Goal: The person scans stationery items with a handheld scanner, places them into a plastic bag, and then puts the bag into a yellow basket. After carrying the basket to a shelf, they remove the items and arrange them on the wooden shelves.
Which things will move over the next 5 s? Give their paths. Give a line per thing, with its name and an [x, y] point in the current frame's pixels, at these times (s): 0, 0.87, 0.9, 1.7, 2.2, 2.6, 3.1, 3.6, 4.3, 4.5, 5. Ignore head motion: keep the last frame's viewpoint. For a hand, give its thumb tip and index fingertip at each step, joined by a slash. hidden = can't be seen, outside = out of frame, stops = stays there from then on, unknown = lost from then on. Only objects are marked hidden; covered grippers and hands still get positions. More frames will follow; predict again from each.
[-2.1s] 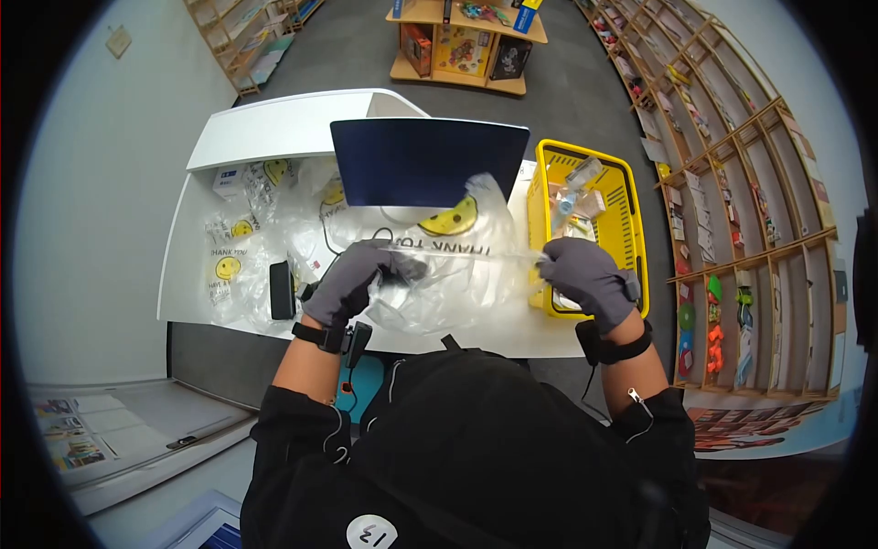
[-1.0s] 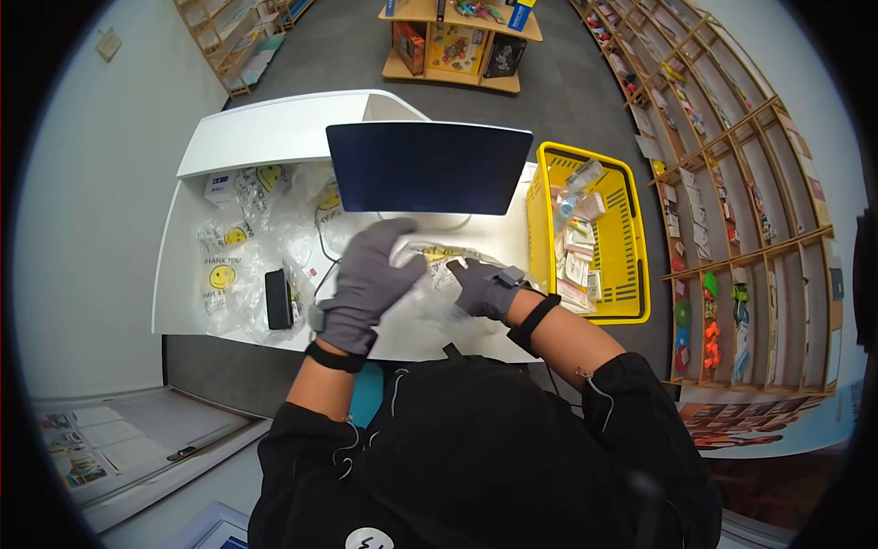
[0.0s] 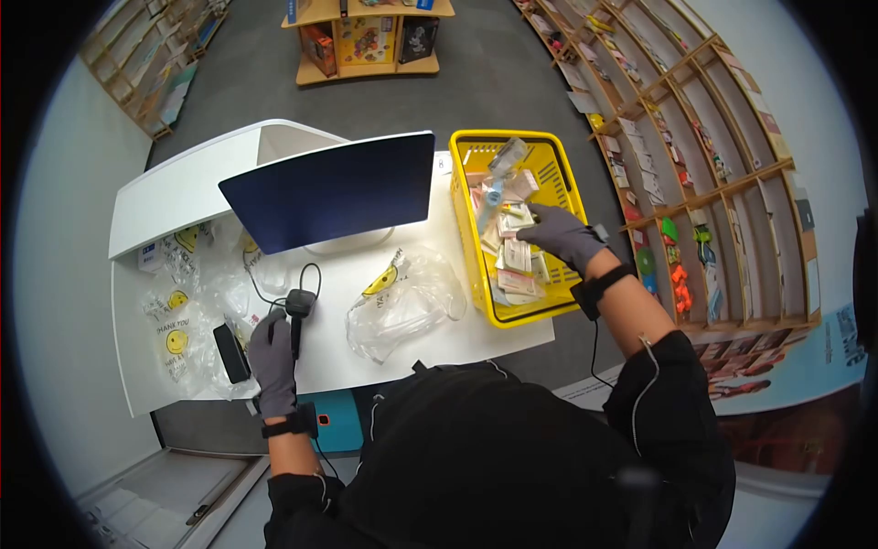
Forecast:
black handheld barcode scanner: [299, 305] [299, 305] [299, 305] [299, 305] [299, 305] [301, 305] [294, 306] [269, 316] [346, 343] [321, 339] [301, 326]
pink and blue cartoon packet: hidden hidden hidden hidden hidden hidden [541, 239] [543, 242] [411, 287] [415, 296] [440, 286]
long clear and blue packet: [499, 178] [499, 178] [499, 178] [499, 178] [499, 178] [499, 178] [544, 191] [514, 199] stops
left hand: [284, 323]/[283, 313] [298, 436]/[295, 427] [297, 434]/[294, 424] [258, 382]/[257, 372] [261, 365]/[254, 356] [305, 341]/[286, 335] [298, 332]/[294, 336] [286, 346]/[283, 341] [351, 379]/[344, 356] [338, 376]/[331, 353] [318, 363]/[312, 351]
right hand: [517, 236]/[527, 209] [486, 201]/[485, 191] [485, 203]/[484, 193] [470, 201]/[483, 194] [491, 212]/[496, 182] [501, 204]/[507, 199] [552, 226]/[560, 233] [562, 242]/[555, 256] [427, 296]/[427, 302] [429, 309]/[423, 305] [440, 296]/[447, 303]

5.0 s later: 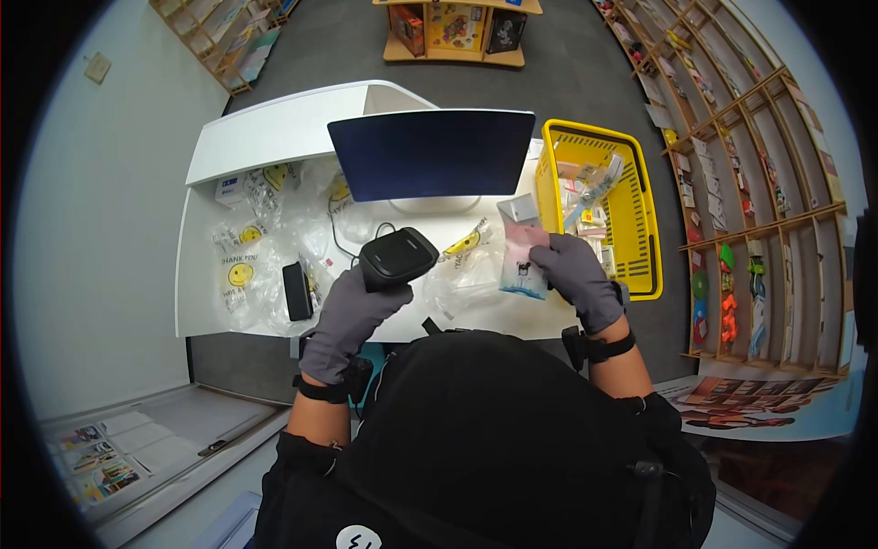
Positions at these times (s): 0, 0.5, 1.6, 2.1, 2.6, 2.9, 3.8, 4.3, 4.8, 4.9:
black handheld barcode scanner: [398, 258] [382, 266] [383, 260] [373, 274] [384, 258] [413, 259] [390, 261] [376, 271] [363, 276] [359, 277]
pink and blue cartoon packet: [523, 253] [480, 281] [493, 243] stops
small yellow pack: hidden hidden hidden hidden [581, 236] [579, 225] [483, 260] [471, 253] stops
left hand: [408, 293]/[401, 284] [393, 294]/[389, 295] [395, 287]/[389, 283] [388, 305]/[379, 294] [397, 292]/[390, 279] [419, 295]/[414, 278] [399, 293]/[393, 282] [386, 300]/[381, 293] [376, 306]/[369, 296] [372, 306]/[364, 295]
right hand: [528, 255]/[531, 265] [491, 293]/[493, 297] [589, 234]/[598, 229] [572, 223]/[593, 199] [590, 233]/[591, 231] [593, 228]/[584, 230] [489, 266]/[491, 271] [592, 209]/[592, 208] [572, 226]/[598, 207] [571, 226]/[595, 210]

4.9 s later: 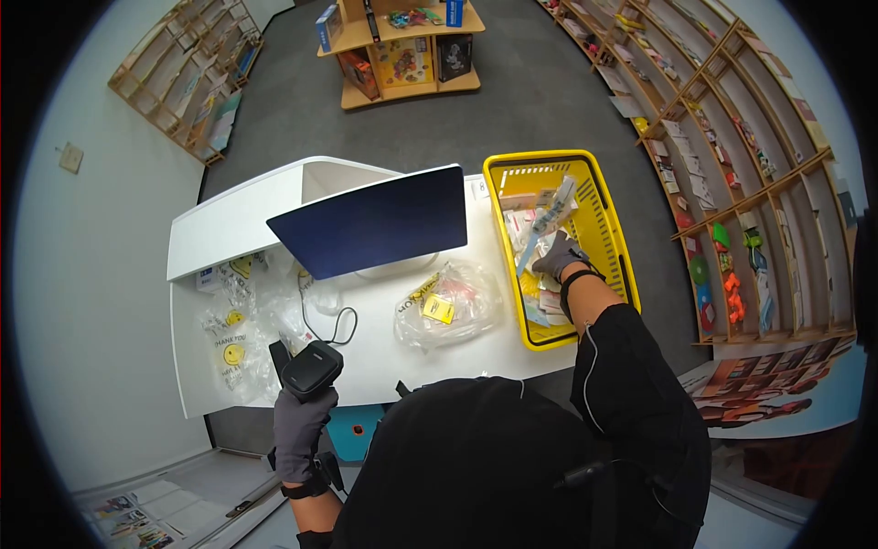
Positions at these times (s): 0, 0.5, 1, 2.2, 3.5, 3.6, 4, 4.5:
black handheld barcode scanner: [311, 371] [304, 354] [311, 342] [379, 360] [330, 354] [332, 354] [331, 358] [340, 359]
purple and white packet: hidden [563, 261] [573, 272] [469, 314] [441, 335] [428, 328] [448, 309] [455, 308]
left hand: [330, 393]/[325, 381] [324, 377]/[320, 368] [328, 369]/[326, 359] [380, 392]/[376, 378] [343, 377]/[340, 372] [345, 378]/[342, 374] [344, 381]/[341, 376] [356, 383]/[351, 383]
right hand: [535, 261]/[561, 237] [563, 249]/[572, 247] [590, 266]/[597, 264] [506, 300]/[505, 306] [455, 305]/[461, 317] [444, 305]/[449, 317] [452, 289]/[463, 289] [525, 270]/[528, 275]

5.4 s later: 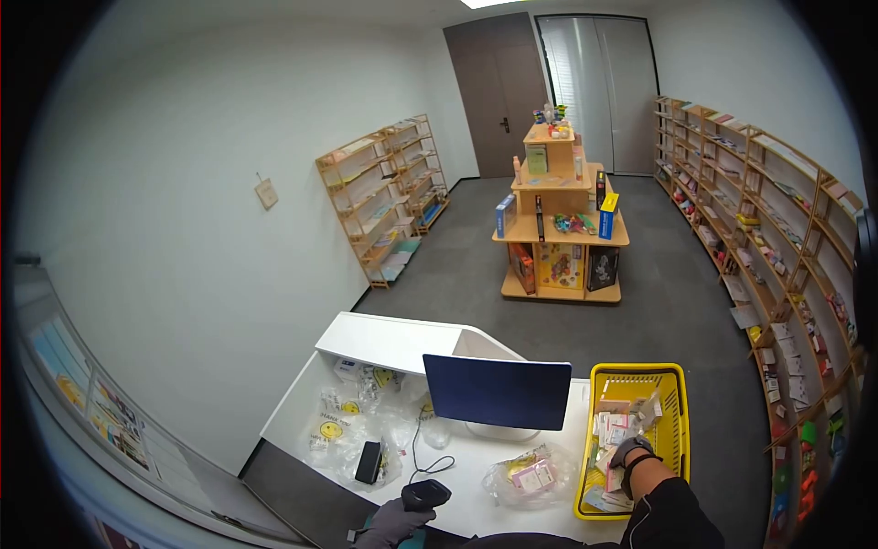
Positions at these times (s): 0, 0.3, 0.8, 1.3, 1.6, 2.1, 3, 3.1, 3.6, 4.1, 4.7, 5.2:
black handheld barcode scanner: [425, 494] [442, 501] [480, 491] [528, 504] [475, 492] [455, 507] [449, 501] [449, 501] [457, 498] [503, 506] [476, 504] [464, 506]
pink and white Extend packet: hidden [616, 472] [632, 450] [578, 490] [568, 470] [532, 476] stops
small pale green pack: hidden hidden hidden hidden hidden hidden hidden hidden [630, 467] [560, 495] [549, 482] [554, 488]
left hand: [434, 513]/[425, 514] [449, 522]/[438, 521] [485, 516]/[478, 497] [520, 523]/[520, 508] [478, 515]/[472, 506] [461, 525]/[454, 514] [457, 516]/[454, 508] [457, 517]/[453, 510] [462, 514]/[458, 506] [499, 526]/[495, 509] [481, 523]/[474, 508] [470, 525]/[464, 511]
right hand: [605, 466]/[623, 451] [612, 470]/[624, 457] [651, 445]/[650, 435] [608, 481]/[603, 466] [589, 470]/[586, 452] [547, 451]/[548, 440] [619, 486]/[628, 479] [619, 486]/[629, 479] [634, 470]/[641, 463] [574, 491]/[581, 496] [551, 478]/[562, 477] [585, 449]/[590, 450]

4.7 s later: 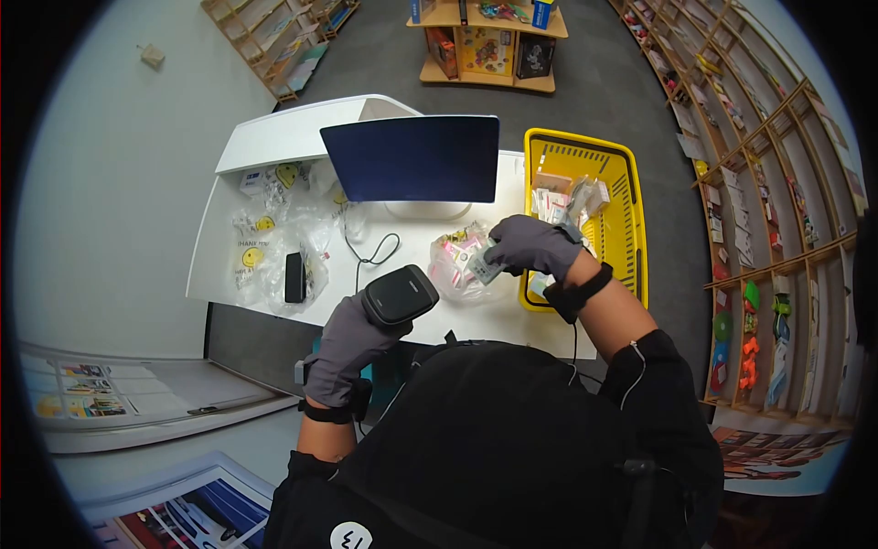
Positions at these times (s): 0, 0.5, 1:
right hand: [488, 257]/[501, 257] [525, 221]/[531, 224] [561, 283]/[577, 270]

